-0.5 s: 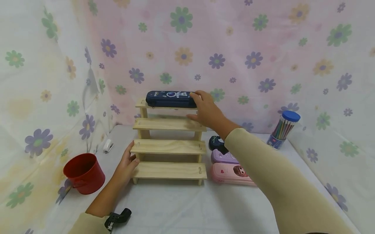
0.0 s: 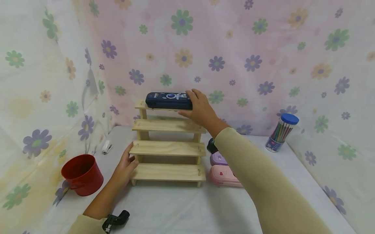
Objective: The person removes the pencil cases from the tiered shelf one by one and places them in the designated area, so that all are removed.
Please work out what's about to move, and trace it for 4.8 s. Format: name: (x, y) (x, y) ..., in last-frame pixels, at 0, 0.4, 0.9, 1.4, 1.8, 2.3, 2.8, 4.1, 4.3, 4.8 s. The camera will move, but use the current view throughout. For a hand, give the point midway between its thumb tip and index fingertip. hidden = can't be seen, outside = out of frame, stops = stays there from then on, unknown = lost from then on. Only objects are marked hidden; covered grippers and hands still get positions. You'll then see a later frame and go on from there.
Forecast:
navy astronaut pencil case: (172, 100) (172, 100) (173, 101) (175, 103) (176, 105) (180, 108) (187, 121) (223, 148) (228, 151) (236, 162)
right hand: (186, 102) (186, 102) (189, 99) (193, 101) (195, 104) (200, 109) (208, 123) (243, 151) (249, 155) (256, 165)

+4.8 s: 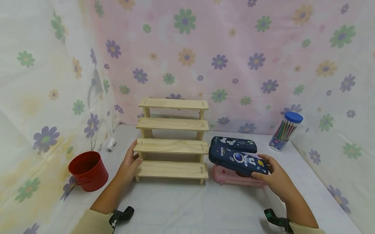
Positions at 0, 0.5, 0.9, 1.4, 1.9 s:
navy astronaut pencil case: (239, 161) (245, 172) (246, 178) (248, 186) (247, 193)
right hand: (259, 164) (263, 176) (265, 180) (269, 186) (267, 192)

